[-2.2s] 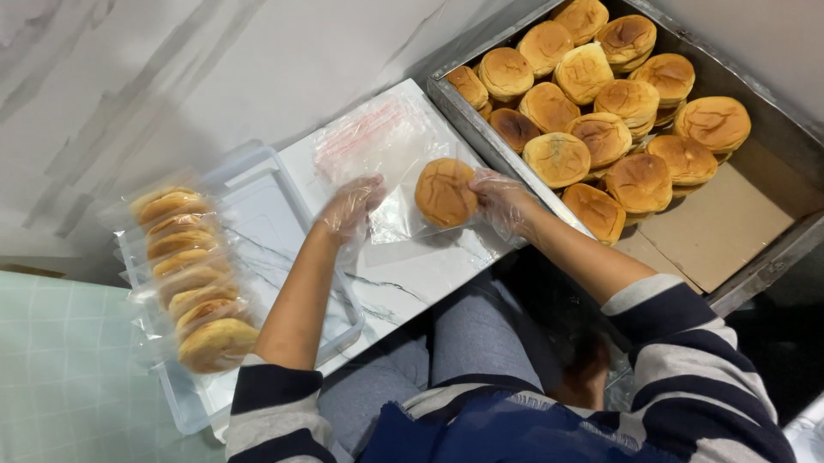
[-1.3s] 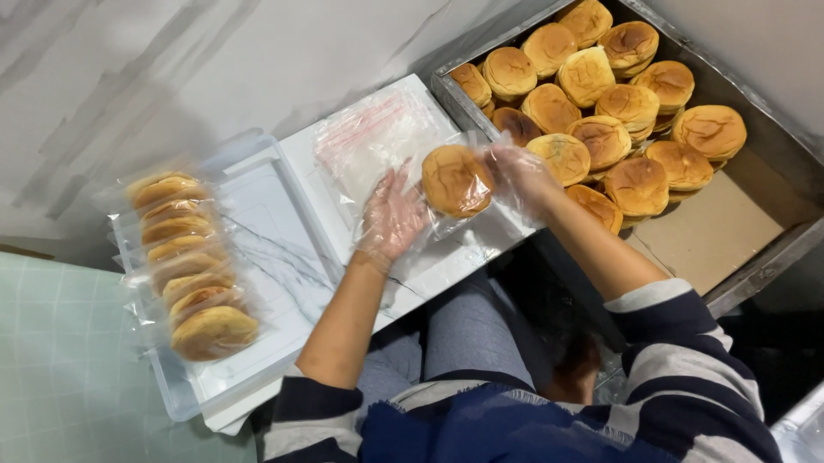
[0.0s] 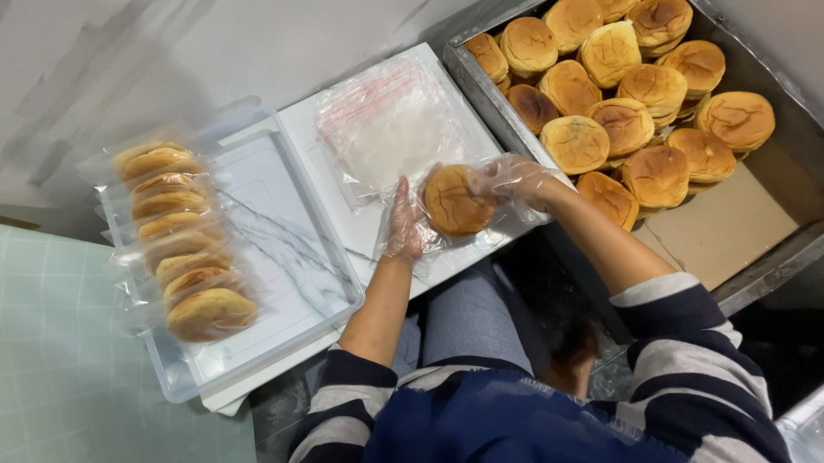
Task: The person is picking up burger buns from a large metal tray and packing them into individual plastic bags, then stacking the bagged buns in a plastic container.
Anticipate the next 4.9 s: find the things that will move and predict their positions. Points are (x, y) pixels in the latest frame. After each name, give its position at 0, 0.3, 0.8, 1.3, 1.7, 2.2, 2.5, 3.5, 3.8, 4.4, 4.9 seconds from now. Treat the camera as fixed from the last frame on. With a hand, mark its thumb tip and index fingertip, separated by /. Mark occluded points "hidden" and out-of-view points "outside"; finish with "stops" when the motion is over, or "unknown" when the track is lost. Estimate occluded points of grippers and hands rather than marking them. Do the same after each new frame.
golden bun in clear plastic bag: (458, 199) (456, 196) (446, 195) (454, 199) (452, 198) (451, 201) (453, 198) (476, 166) (480, 188) (466, 185) (468, 189)
left hand: (396, 177)/(431, 169) (394, 176)/(426, 177) (397, 178)/(434, 176) (410, 182)/(438, 178) (415, 183)/(439, 178) (412, 189)/(437, 183) (413, 187)/(441, 179) (410, 163)/(432, 142) (439, 171)/(438, 164) (418, 166)/(418, 168) (423, 165)/(422, 170)
right hand: (470, 192)/(478, 179) (473, 180)/(481, 175) (485, 155)/(476, 162) (462, 185)/(468, 183) (475, 176)/(482, 168) (559, 155)/(563, 150) (660, 245)/(666, 249) (531, 119)/(528, 120) (521, 127)/(512, 129) (508, 147)/(523, 136) (508, 153)/(504, 142)

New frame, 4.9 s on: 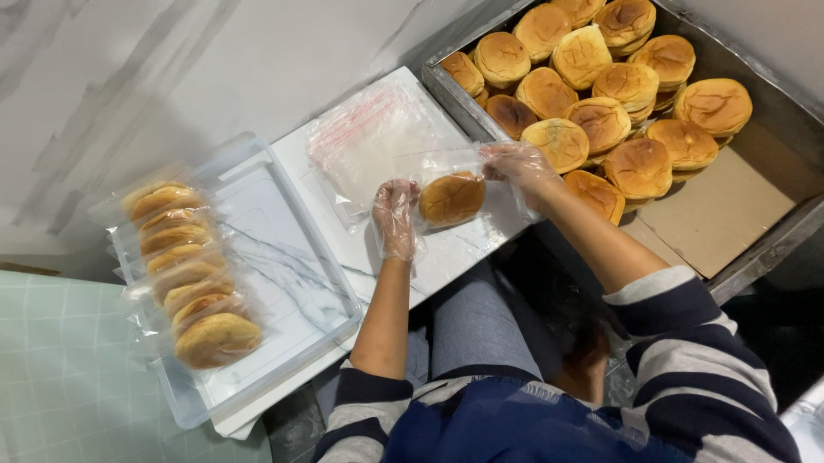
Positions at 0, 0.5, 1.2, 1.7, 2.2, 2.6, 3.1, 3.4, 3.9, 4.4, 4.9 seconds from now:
golden bun in clear plastic bag: (452, 199) (450, 205) (447, 206) (451, 212) (454, 218) (368, 213) (262, 213) (210, 234) (187, 326) (201, 339) (221, 335)
pale bun in clear plastic bag: (218, 341) (218, 341) (218, 341) (218, 341) (218, 341) (218, 341) (201, 353) (212, 383) (194, 378) (209, 373) (227, 369)
left hand: (404, 181)/(405, 186) (401, 201)/(390, 199) (404, 207)/(409, 209) (394, 204)/(400, 207) (377, 216)/(381, 226) (178, 312)/(186, 302) (125, 390)/(133, 377) (135, 429)/(150, 417) (108, 404)/(119, 392) (130, 385)/(128, 389) (18, 391)/(54, 354)
right hand: (486, 160)/(482, 149) (485, 180)/(477, 170) (480, 170)/(475, 174) (466, 174)/(465, 177) (455, 205)/(446, 199) (346, 198)/(352, 199) (249, 196)/(258, 195) (199, 213)/(212, 211) (189, 321)/(199, 313) (203, 316)/(215, 315) (200, 240)/(226, 244)

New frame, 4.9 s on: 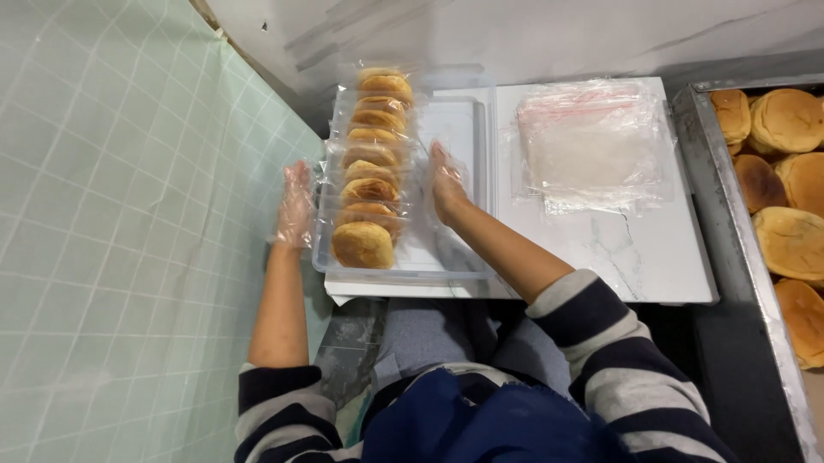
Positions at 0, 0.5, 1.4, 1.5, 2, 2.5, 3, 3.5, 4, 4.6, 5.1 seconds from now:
left hand: (285, 173)/(304, 164) (276, 141)/(320, 136) (295, 87)/(342, 83) (291, 88)/(328, 81) (573, 164)/(587, 128) (792, 394)/(794, 377) outside (634, 186)/(620, 177) (546, 45)/(544, 54) (467, 42)/(487, 25) (576, 94)/(577, 95)
right hand: (437, 145)/(441, 160) (442, 84)/(441, 123) (414, 68)/(418, 81) (433, 64)/(438, 79) (792, 20)/(747, 31) outside outside (781, 184)/(803, 178) (539, 311)/(582, 282) (544, 338)/(545, 337) (619, 219)/(641, 195)

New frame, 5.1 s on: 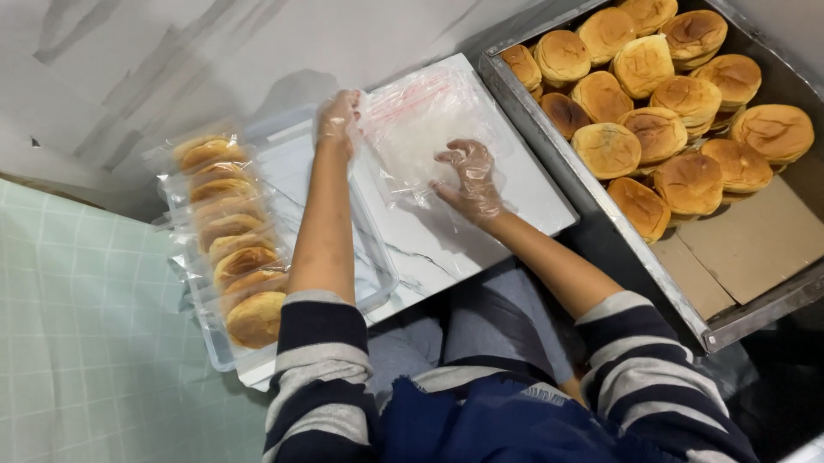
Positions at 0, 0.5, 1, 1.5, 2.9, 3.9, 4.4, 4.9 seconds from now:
empty clear plastic bag: hidden (424, 130) (421, 136) (419, 142) (501, 99) (510, 151) (500, 169) (493, 178)
left hand: (352, 93)/(356, 93) (363, 106)/(360, 104) (375, 110)/(362, 114) (369, 124)/(372, 121) (400, 101)/(399, 110) (465, 141)/(454, 107) (498, 151)/(485, 131) (495, 164)/(493, 149)
right hand: (432, 187)/(436, 160) (442, 175)/(444, 175) (451, 146)/(444, 149) (454, 133)/(455, 128) (533, 93)/(539, 72) (532, 139)/(523, 141) (496, 143)/(502, 139) (485, 157)/(487, 143)

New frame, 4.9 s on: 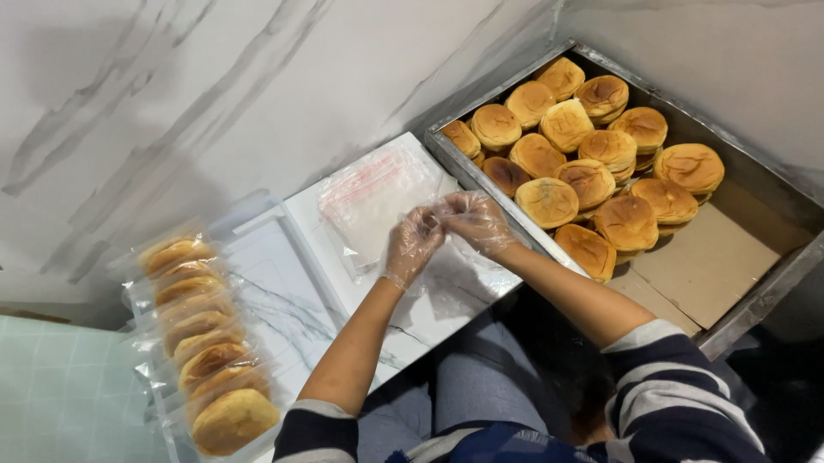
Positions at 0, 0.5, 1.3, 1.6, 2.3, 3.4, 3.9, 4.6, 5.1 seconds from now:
empty clear plastic bag: (442, 240) (435, 235) (426, 228) (426, 216) (428, 222) (449, 175) (435, 200) (431, 204) (427, 209)
left hand: (443, 227)/(439, 214) (435, 222)/(429, 215) (419, 216)/(417, 214) (396, 204)/(397, 205) (409, 206)/(407, 209) (420, 207)/(383, 182) (411, 210)/(412, 205) (401, 207)/(404, 197) (385, 199)/(390, 199)
right hand: (430, 224)/(431, 211) (437, 225)/(438, 218) (443, 200)/(453, 192) (458, 175)/(472, 153) (431, 218)/(443, 216) (462, 187)/(471, 182) (455, 213)/(444, 193) (457, 199)/(448, 196) (453, 207)/(441, 199)

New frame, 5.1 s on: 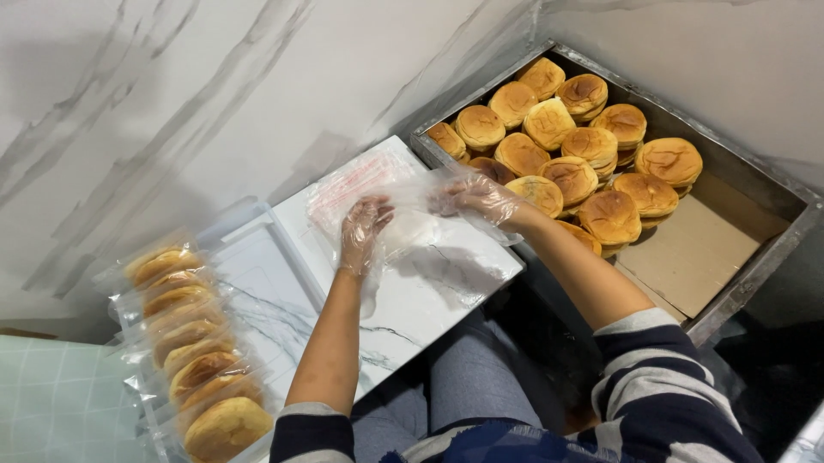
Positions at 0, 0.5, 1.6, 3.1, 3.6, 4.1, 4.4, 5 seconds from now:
empty clear plastic bag: (415, 208) (409, 219) (410, 234) (419, 222) (424, 219) (420, 230) (403, 234) (397, 214)
left hand: (372, 200)/(378, 199) (370, 200)/(380, 194) (385, 228)/(382, 204) (382, 211)/(383, 196) (380, 214)/(392, 198) (386, 222)/(392, 194) (376, 211)/(384, 192) (357, 203)/(383, 194)
right hand: (439, 205)/(428, 198) (450, 186)/(441, 180) (429, 235)/(412, 200) (453, 207)/(429, 196) (447, 218)/(421, 189) (440, 209)/(416, 197) (435, 209)/(417, 193) (438, 199)/(434, 160)

